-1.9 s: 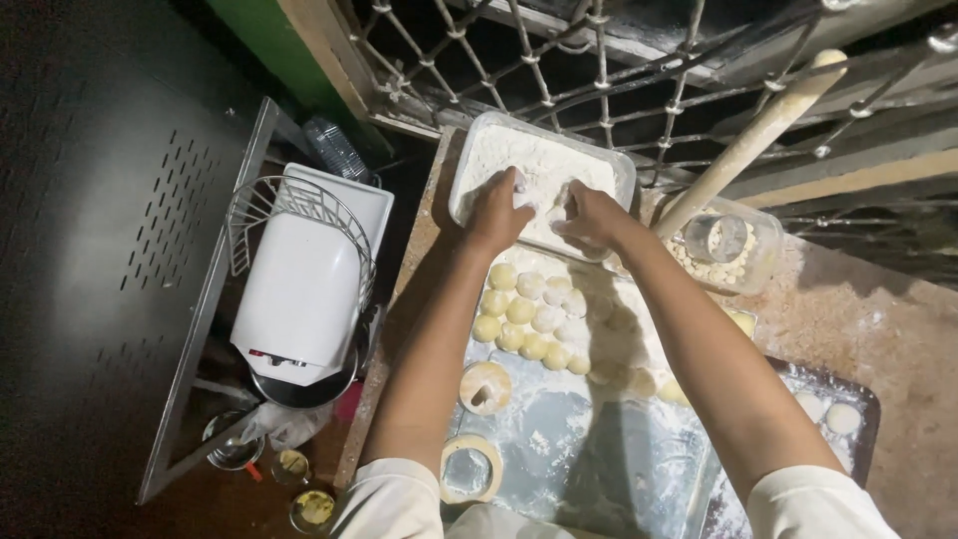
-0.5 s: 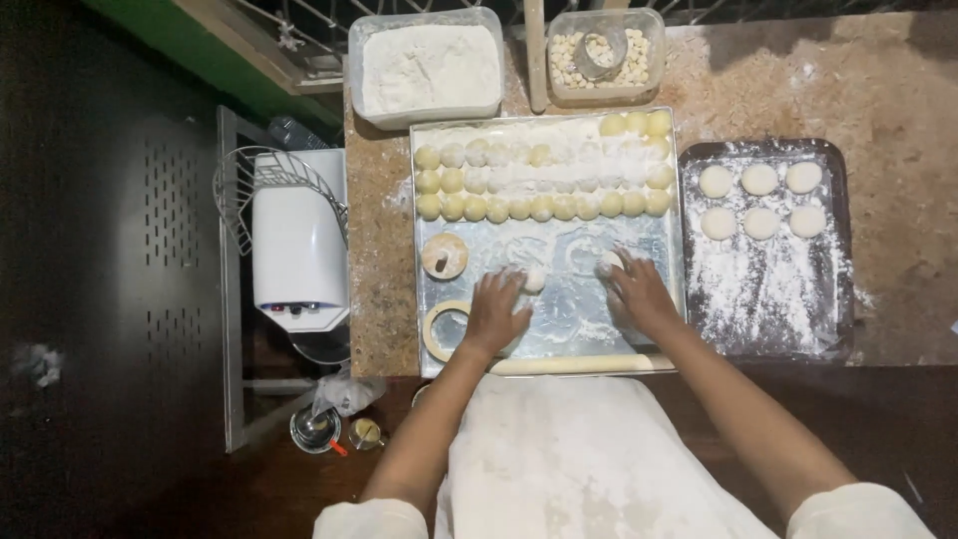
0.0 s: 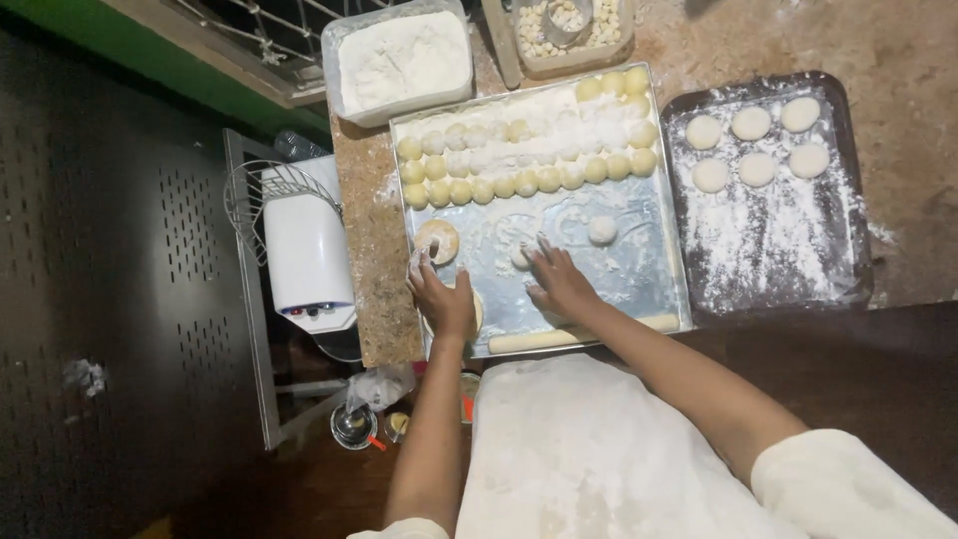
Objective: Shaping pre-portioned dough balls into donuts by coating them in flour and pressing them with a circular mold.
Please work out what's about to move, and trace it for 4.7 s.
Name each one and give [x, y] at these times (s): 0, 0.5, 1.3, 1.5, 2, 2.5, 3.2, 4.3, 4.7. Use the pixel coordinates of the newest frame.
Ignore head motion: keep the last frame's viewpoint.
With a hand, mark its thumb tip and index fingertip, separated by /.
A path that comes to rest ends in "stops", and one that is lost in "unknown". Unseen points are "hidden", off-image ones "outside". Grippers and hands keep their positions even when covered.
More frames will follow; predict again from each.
floured dough ball: [524, 256] [479, 220] [407, 68] [476, 198] [535, 246] [521, 235] hidden hidden hidden
round wooden press with handle: [437, 243] [437, 243] [437, 243] [437, 243] [437, 243] [448, 232] [520, 247] [531, 240] [536, 231]
left hand: [462, 274]/[427, 257] [360, 274]/[325, 279] [366, 266]/[333, 273] [377, 268]/[342, 275] [392, 278]/[352, 275] [450, 232]/[440, 213] [525, 224]/[520, 250] [554, 212]/[549, 233] [562, 195]/[554, 223]
right hand: [528, 289]/[527, 255] [468, 236]/[474, 219] [399, 70]/[400, 54] [471, 207]/[471, 196] [560, 247]/[564, 224] [511, 257]/[511, 238] [648, 229]/[657, 218] [642, 220]/[654, 216] [646, 243]/[655, 231]

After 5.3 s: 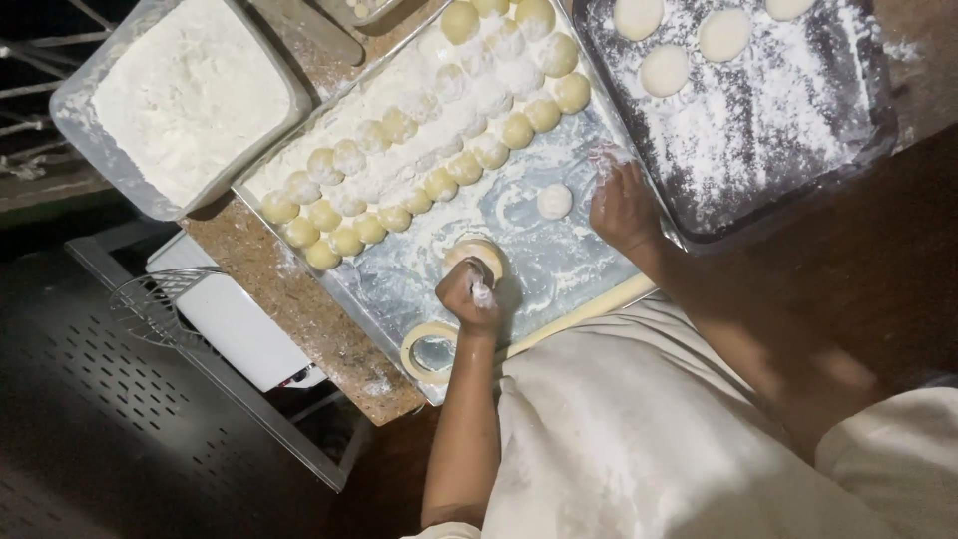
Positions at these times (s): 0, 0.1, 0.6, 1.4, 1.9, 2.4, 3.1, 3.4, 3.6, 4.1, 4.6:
round wooden press with handle: [474, 264] [475, 256] [475, 250] [478, 249] [475, 263] [464, 280] [577, 196] [574, 183] [576, 178] [550, 199] [588, 175]
left hand: [484, 285]/[493, 293] [484, 278]/[490, 284] [490, 257]/[494, 270] [496, 256]/[494, 271] [474, 287]/[489, 296] [471, 305]/[480, 314] [649, 209]/[611, 221] [634, 184]/[609, 203] [638, 179]/[610, 200] [571, 237]/[560, 244] [643, 176]/[622, 198]
right hand: [604, 185]/[606, 171] [604, 186]/[608, 175] [606, 181]/[605, 166] [608, 183]/[606, 165] [605, 187]/[610, 177] [606, 188]/[609, 180] [613, 207]/[615, 200] [615, 202]/[613, 195] [617, 203]/[612, 195] [619, 195]/[615, 185] [618, 201]/[612, 194]

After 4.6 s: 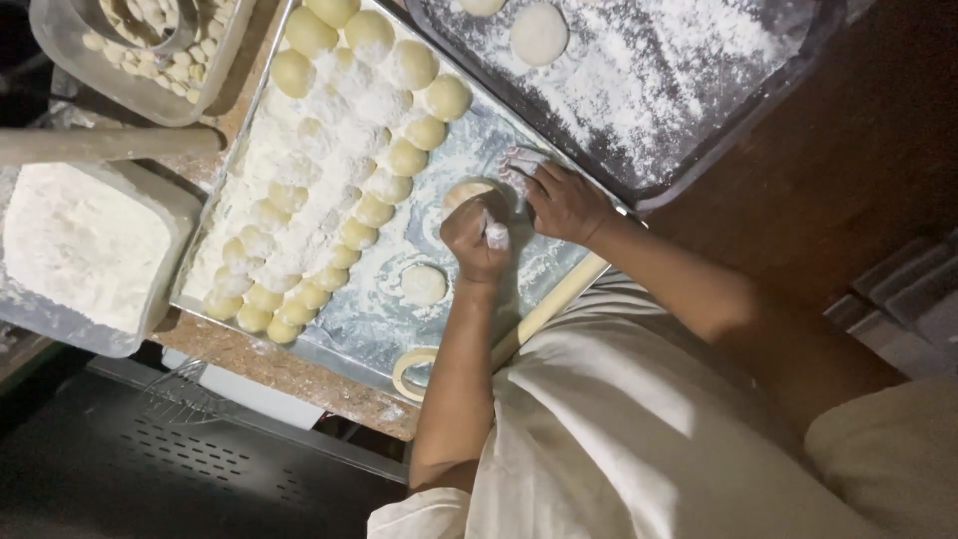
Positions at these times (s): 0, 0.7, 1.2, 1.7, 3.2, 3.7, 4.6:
floured dough ball: [424, 283] [424, 283] [424, 283] [424, 283] [446, 290] [459, 286] [425, 327]
round wooden press with handle: [474, 205] [476, 197] [461, 235] [342, 365] stops
wooden ring mold: [422, 374] [422, 374] [422, 374] [422, 374] [442, 273] [453, 272] [431, 300]
left hand: [504, 224]/[508, 231] [506, 229]/[506, 225] [458, 286]/[480, 273] [334, 401]/[312, 421] [488, 322]/[409, 319] [495, 316]/[436, 297] [476, 331]/[402, 338]
right hand: [538, 193]/[529, 189] [542, 185]/[531, 183] [532, 194]/[525, 188] [527, 209]/[521, 195] [577, 229]/[570, 207] [571, 249]/[574, 226] [572, 246]/[575, 220]

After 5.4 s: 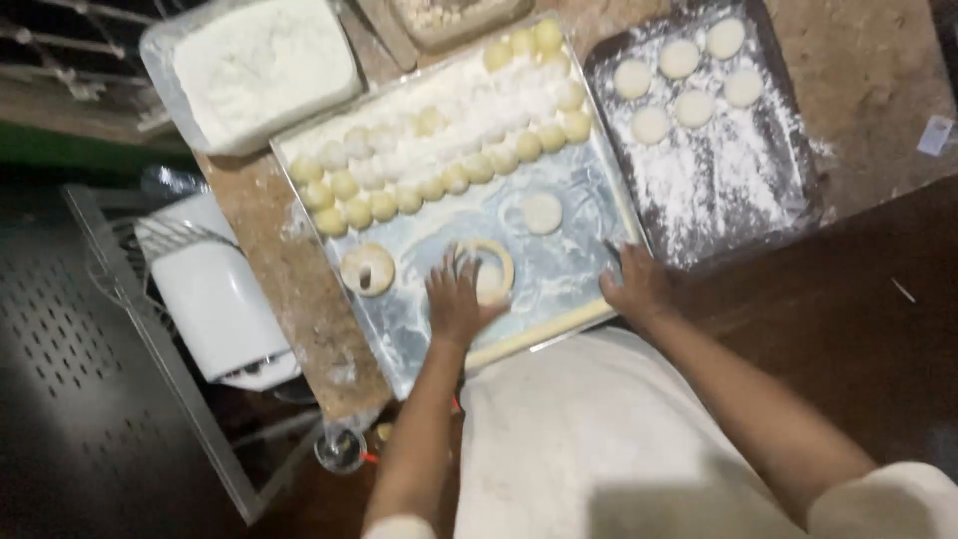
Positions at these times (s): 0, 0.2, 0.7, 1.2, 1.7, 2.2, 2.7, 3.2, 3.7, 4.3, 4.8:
floured dough ball: [488, 280] [467, 283] [423, 268] [423, 268] [423, 268] [423, 268] [423, 268] [423, 268] [423, 268] [423, 268] [434, 254]
floured dough ball: [540, 213] [540, 213] [540, 213] [528, 245] [545, 239] [550, 253] [552, 242] [536, 224] [516, 239] [550, 222] [550, 222]
wooden ring mold: [481, 271] [466, 275] [540, 237] [528, 250] [547, 242] [550, 251] [545, 242] [531, 234] [523, 247] [467, 260] [433, 251]
left hand: [510, 305]/[470, 254] [503, 300]/[459, 262] [573, 268]/[536, 220] [552, 289]/[533, 241] [575, 282]/[559, 238] [571, 290]/[563, 246] [565, 277]/[550, 230] [560, 262]/[524, 229] [556, 279]/[515, 238] [505, 278]/[439, 264] [475, 266]/[412, 250]

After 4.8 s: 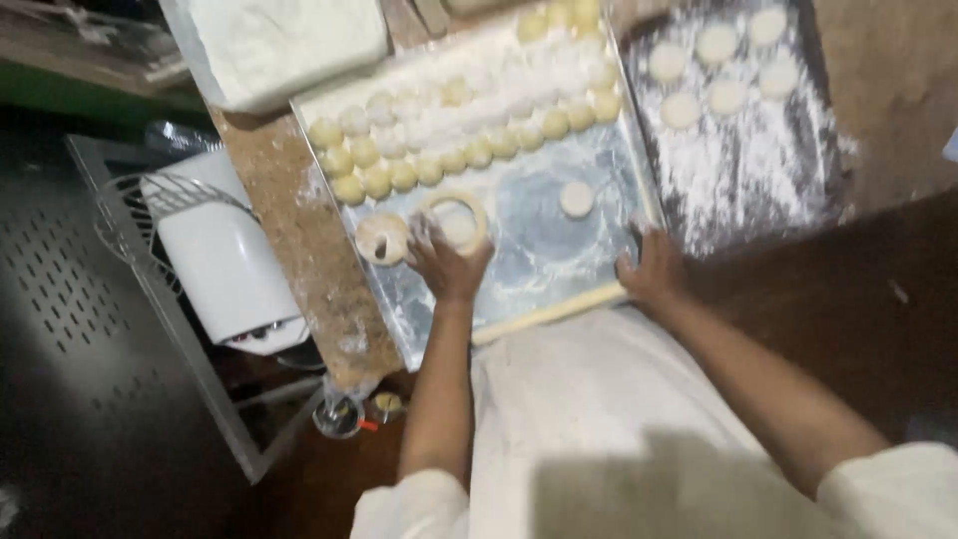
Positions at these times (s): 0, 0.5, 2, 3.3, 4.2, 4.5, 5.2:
floured dough ball: [454, 226] [477, 222] [509, 243] [703, 184] [741, 142] [745, 146] [719, 155]
floured dough ball: [576, 198] [576, 198] [601, 237] [713, 155] [689, 165] stops
wooden ring mold: [452, 223] [482, 230] [426, 319] stops
left hand: [495, 240]/[433, 220] [522, 252]/[468, 227] [524, 265]/[504, 240] [724, 180]/[694, 165] [614, 228]/[592, 219] [559, 233]/[539, 224] [541, 38]/[512, 35]
right hand: [622, 255]/[643, 229] [624, 252]/[639, 226] [601, 251]/[596, 228] [763, 144]/[710, 155] [757, 173]/[744, 147] [753, 162]/[756, 129] [572, 97]/[576, 61]

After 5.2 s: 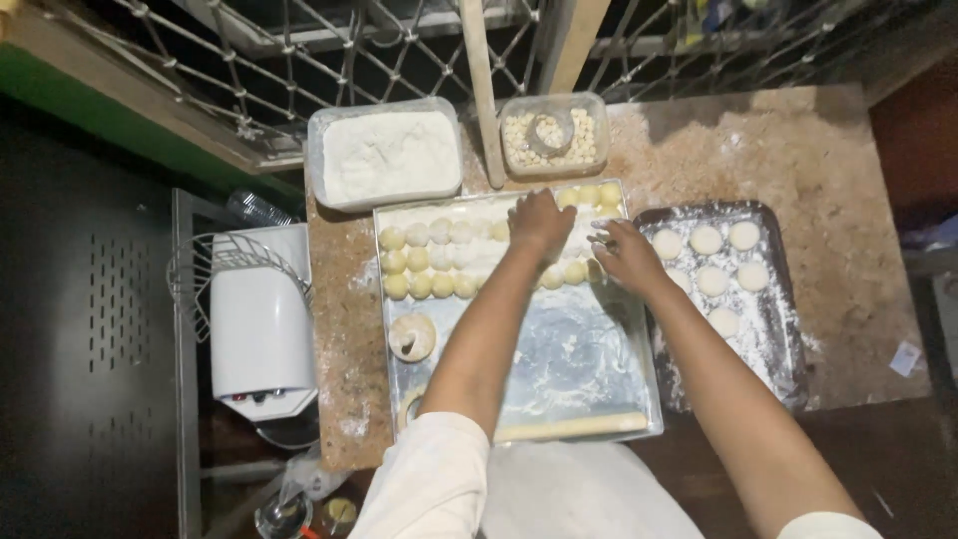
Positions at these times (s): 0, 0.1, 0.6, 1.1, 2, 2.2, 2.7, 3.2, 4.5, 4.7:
pale yellow dough ball: [566, 198] [567, 197] [573, 193] [551, 191] [385, 165] [381, 158] [379, 153] [376, 148] [511, 360] [510, 357]
pale yellow dough ball: [588, 195] [589, 195] [592, 195] [586, 198] [542, 185] [475, 189] [441, 170] [412, 155] [582, 339] [580, 336]
left hand: [574, 208]/[552, 201] [581, 203]/[556, 199] [575, 199]/[550, 183] [539, 199]/[536, 176] [378, 167]/[370, 154] [378, 172]/[371, 151] [363, 159]/[354, 136] [378, 154]/[364, 133] [504, 386]/[505, 348] [469, 392]/[457, 368]
right hand: [590, 253]/[597, 228] [591, 225]/[600, 203] [596, 217]/[601, 193] [587, 221]/[593, 190] [530, 197]/[532, 188] [469, 204]/[463, 186] [413, 152]/[404, 137] [414, 168]/[407, 154] [592, 369]/[597, 330] [587, 376]/[602, 337]

